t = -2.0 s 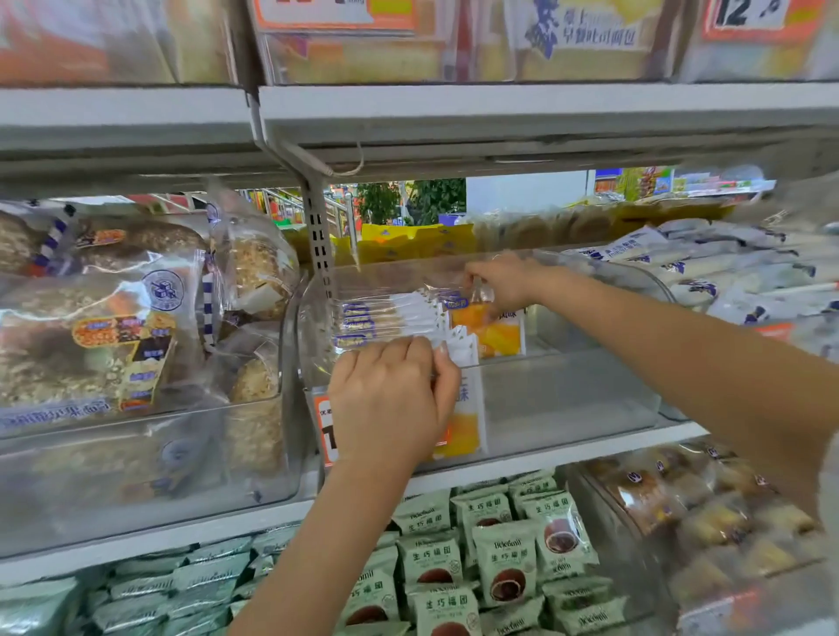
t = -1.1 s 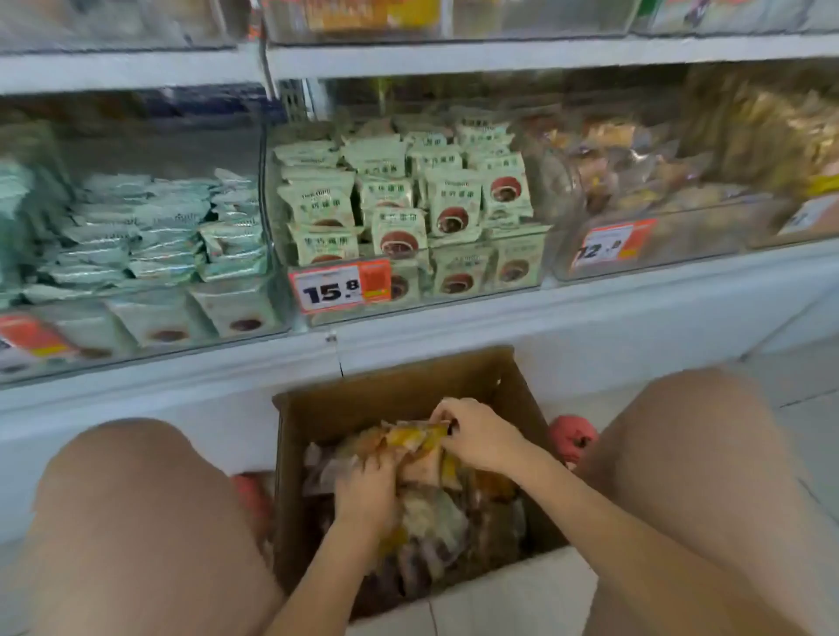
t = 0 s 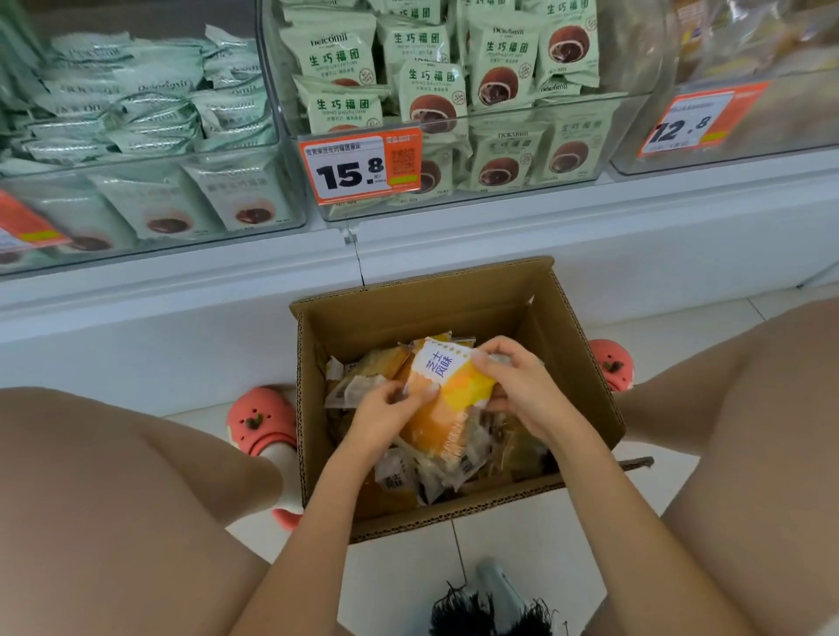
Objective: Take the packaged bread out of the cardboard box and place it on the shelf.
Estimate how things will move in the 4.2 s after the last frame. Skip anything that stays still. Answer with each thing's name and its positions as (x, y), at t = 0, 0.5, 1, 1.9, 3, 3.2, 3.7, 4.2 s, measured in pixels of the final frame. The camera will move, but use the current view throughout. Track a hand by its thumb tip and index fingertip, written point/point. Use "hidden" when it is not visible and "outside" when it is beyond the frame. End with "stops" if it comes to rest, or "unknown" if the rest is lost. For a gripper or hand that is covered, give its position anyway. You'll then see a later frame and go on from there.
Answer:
orange and white bread packet: (443, 397) (471, 412) (468, 398) hidden outside stops
left hand: (438, 382)/(421, 386) (478, 442)/(472, 414) (464, 432)/(457, 405) unknown
right hand: (470, 351)/(471, 363) (510, 347)/(509, 361) (493, 328)/(495, 343) unknown

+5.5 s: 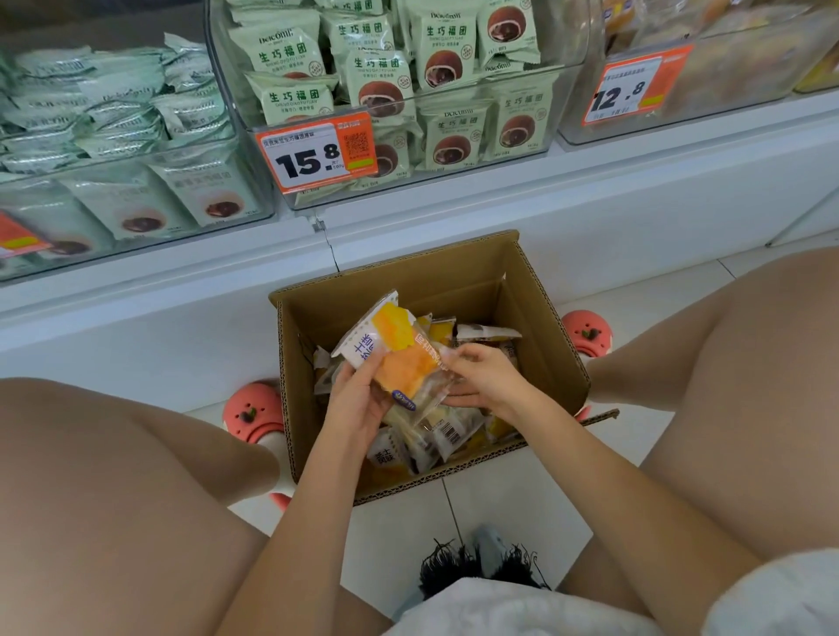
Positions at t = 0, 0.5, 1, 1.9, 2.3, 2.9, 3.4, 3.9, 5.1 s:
orange and white bread packet: (396, 357) (397, 369) (436, 360) (428, 351) (414, 176) outside outside outside outside
orange and white bread packet: (403, 348) (403, 348) (403, 348) (403, 348) (403, 348) hidden hidden hidden (403, 329)
left hand: (384, 346)/(382, 337) (378, 331)/(381, 334) (415, 351)/(416, 361) (346, 307)/(383, 346) (319, 10)/(364, 131) outside outside outside (378, 309)/(402, 346)
right hand: (438, 350)/(439, 362) (441, 321)/(433, 330) (481, 302)/(475, 326) (483, 292)/(477, 317) (411, 159)/(403, 112) outside outside outside (422, 332)/(419, 338)

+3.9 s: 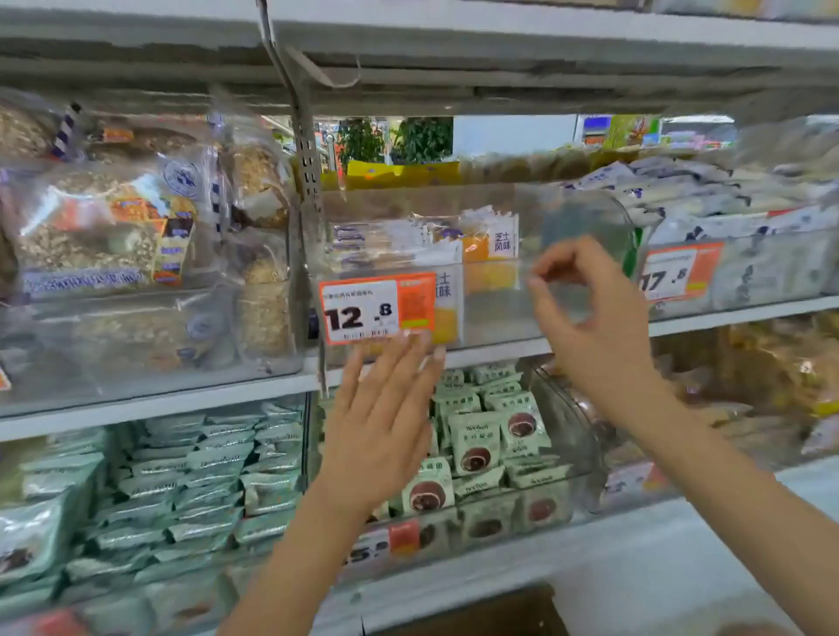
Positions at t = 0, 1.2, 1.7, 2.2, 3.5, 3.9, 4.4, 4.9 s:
orange and white bread packet: hidden outside outside outside (516, 156) (493, 249) (484, 253) (491, 260)
left hand: (414, 392)/(429, 343) outside outside outside (427, 245)/(410, 237) (422, 248)/(398, 262) (421, 247)/(400, 242) (449, 381)/(458, 337)
right hand: (530, 283)/(532, 276) outside outside outside (523, 164)/(541, 122) (484, 262)/(476, 228) (466, 268)/(475, 241) (488, 353)/(481, 346)

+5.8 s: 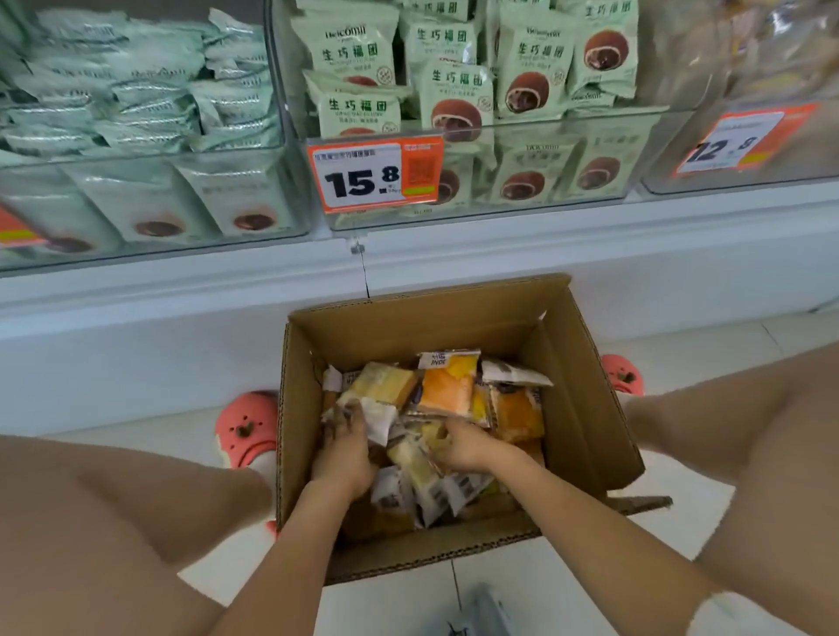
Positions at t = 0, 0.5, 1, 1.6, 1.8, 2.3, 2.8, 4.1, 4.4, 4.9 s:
orange and white bread packet: (378, 396) (382, 382) (391, 436) (425, 454) (436, 426) hidden outside outside stops
left hand: (379, 454)/(353, 397) (368, 422)/(365, 389) (378, 396)/(381, 398) (381, 363)/(386, 388) (368, 341)/(384, 376) unknown
right hand: (423, 451)/(435, 429) (381, 402)/(376, 409) (374, 480)/(366, 452) (426, 431)/(424, 411) (443, 406)/(436, 382) unknown

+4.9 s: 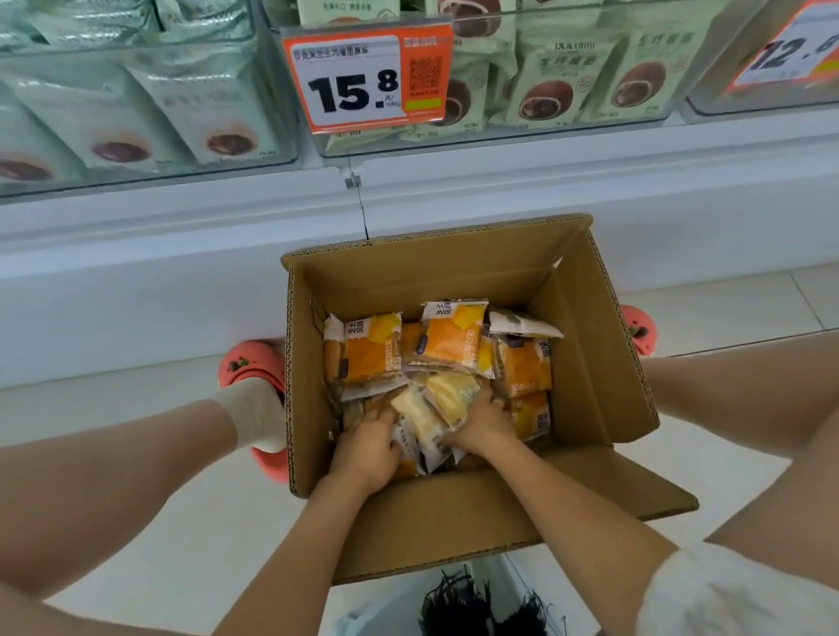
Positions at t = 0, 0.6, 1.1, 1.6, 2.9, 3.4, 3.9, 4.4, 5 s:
orange and white bread packet: (452, 397) (453, 424) (504, 357) hidden hidden hidden hidden hidden hidden
orange and white bread packet: (524, 324) (524, 324) hidden hidden hidden hidden (508, 323) (514, 330) (504, 390)
left hand: (396, 435)/(398, 405) (419, 356)/(414, 363) (407, 262)/(425, 270) unknown
right hand: (435, 435)/(487, 382) (456, 371)/(441, 384) (481, 324)/(464, 294) unknown

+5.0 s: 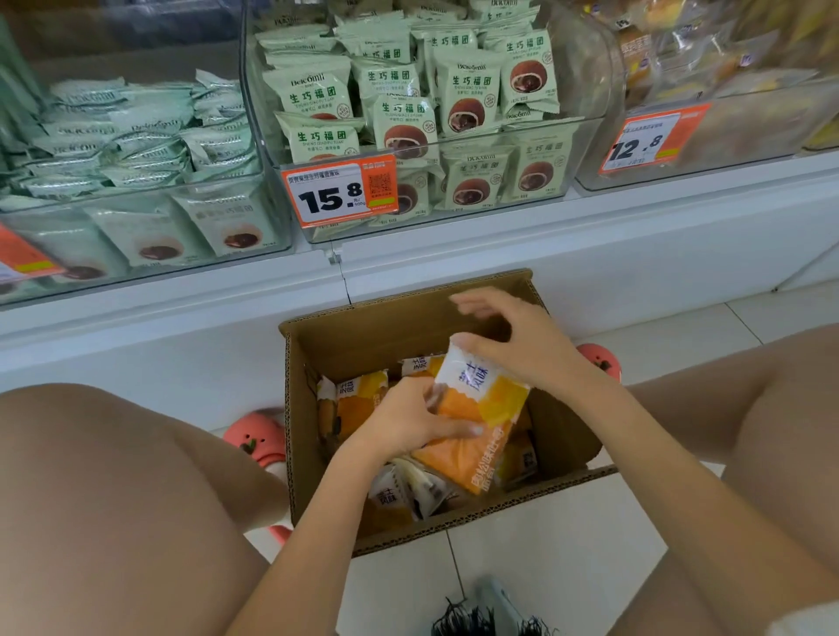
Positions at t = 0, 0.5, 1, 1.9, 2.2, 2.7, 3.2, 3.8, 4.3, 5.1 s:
orange and white bread packet: (472, 414) (470, 400) (444, 333) outside outside outside hidden hidden hidden hidden
orange and white bread packet: (419, 367) (419, 367) (419, 367) (419, 367) (419, 367) (419, 367) (425, 380) (424, 393) (436, 430) (437, 376)
left hand: (488, 426)/(460, 413) (456, 414)/(446, 397) (401, 266)/(414, 293) outside outside (401, 280)/(405, 258) (362, 438)/(365, 425) (377, 397)/(381, 430) (446, 432)/(437, 423) (423, 415)/(416, 381)
right hand: (452, 335)/(449, 304) (473, 310)/(464, 325) (415, 329)/(406, 285) outside outside (436, 258)/(438, 249) (413, 399)/(462, 369) (407, 414)/(411, 422) (459, 363)/(454, 357) (460, 323)/(454, 277)

